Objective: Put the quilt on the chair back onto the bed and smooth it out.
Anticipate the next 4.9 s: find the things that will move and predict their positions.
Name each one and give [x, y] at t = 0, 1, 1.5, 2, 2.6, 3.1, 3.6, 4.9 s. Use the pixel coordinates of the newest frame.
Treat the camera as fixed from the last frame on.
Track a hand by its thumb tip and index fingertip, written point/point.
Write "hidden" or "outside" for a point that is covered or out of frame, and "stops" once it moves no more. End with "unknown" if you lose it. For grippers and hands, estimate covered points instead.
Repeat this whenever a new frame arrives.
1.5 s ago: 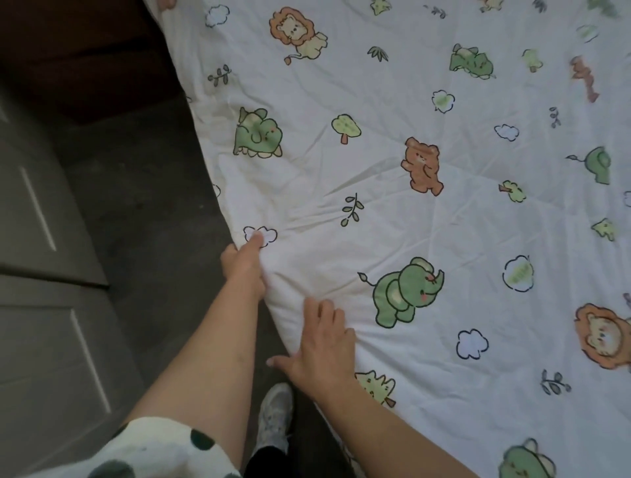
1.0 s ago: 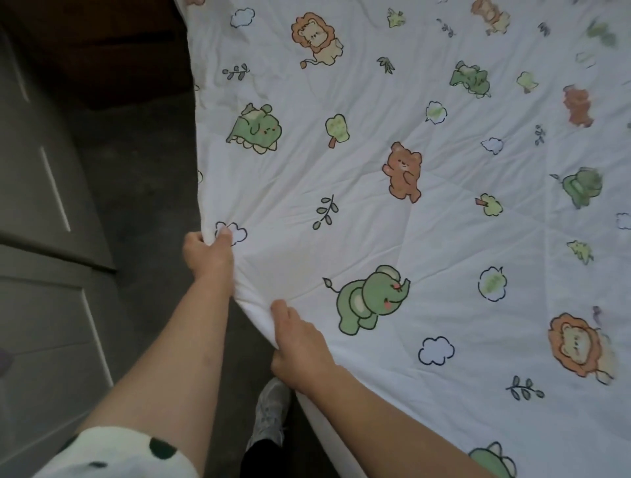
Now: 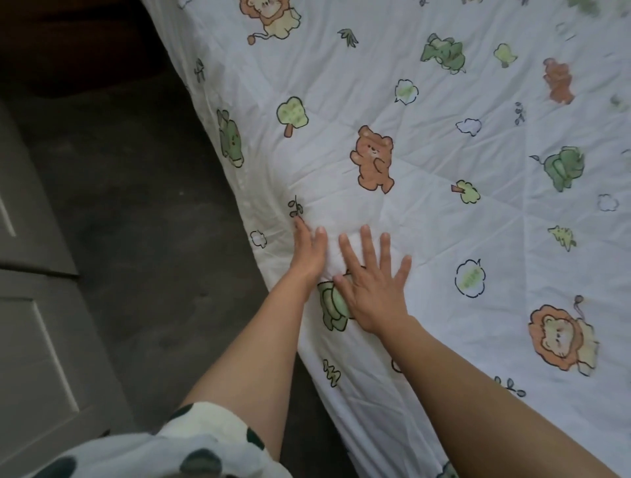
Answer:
white animal-print quilt: [444, 197] [444, 127] stops
left hand: [320, 222]/[294, 213] [613, 355]/[581, 293] unknown
right hand: [337, 271]/[346, 235] outside unknown

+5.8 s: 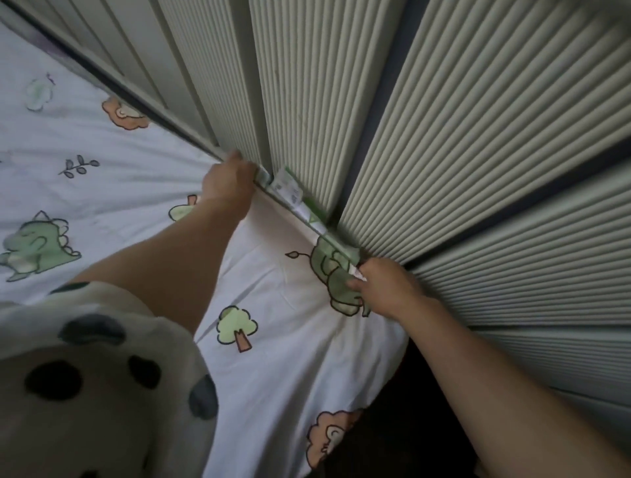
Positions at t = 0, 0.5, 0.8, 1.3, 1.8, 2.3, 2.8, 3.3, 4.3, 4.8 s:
white animal-print quilt: [168, 246] [176, 259] [161, 280] [147, 320] [143, 331] [44, 318] [44, 318] [44, 318] outside outside
left hand: [243, 172]/[241, 173] [273, 217]/[278, 180] [311, 272]/[313, 230] [308, 333]/[304, 288] [321, 393]/[326, 316] [246, 310]/[232, 256] outside outside [9, 79]/outside [11, 79]/[9, 71]
right hand: [347, 274]/[356, 272] [377, 338]/[371, 310] [385, 337]/[382, 326] [379, 353]/[373, 348] [400, 345]/[417, 315] [301, 292]/[289, 267] [85, 137]/[90, 125] outside [8, 17]/outside outside

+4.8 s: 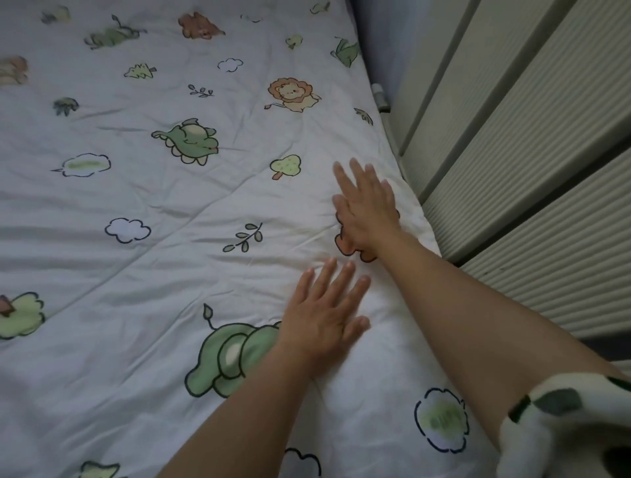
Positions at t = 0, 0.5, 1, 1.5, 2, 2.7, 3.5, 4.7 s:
white animal-print quilt: [202, 232] [196, 227] [194, 247] [185, 294] [181, 359] outside outside outside
left hand: [369, 313]/[364, 279] [361, 313]/[362, 277] [292, 303]/[285, 268] [272, 388]/[261, 328] outside/[260, 433] outside outside unknown
right hand: [339, 194]/[338, 164] [302, 202]/[301, 177] [307, 244]/[310, 211] [299, 388]/[308, 323] outside/[310, 448] outside outside unknown

